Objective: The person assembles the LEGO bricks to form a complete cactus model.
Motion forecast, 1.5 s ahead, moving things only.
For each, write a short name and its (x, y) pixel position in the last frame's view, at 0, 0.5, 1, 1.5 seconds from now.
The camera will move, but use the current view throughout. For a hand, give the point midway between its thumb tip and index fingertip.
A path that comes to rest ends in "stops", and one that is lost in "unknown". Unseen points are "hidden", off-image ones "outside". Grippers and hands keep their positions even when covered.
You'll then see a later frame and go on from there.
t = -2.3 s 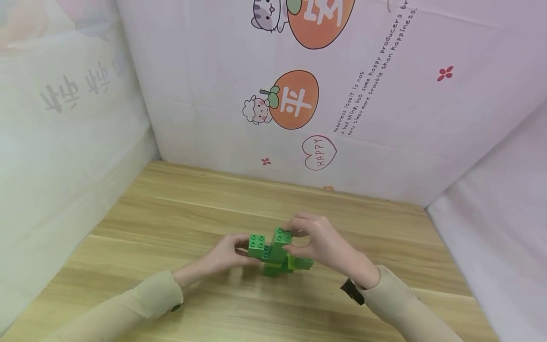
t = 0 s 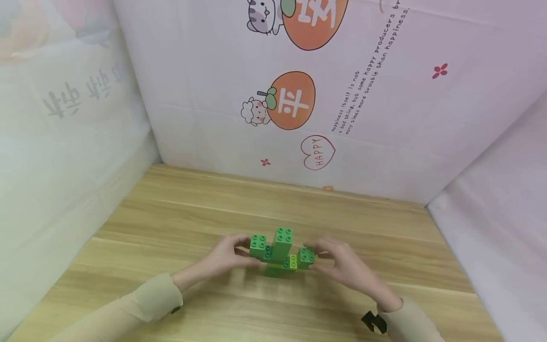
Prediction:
left hand: (266, 255) (265, 251) (265, 248) (265, 241)

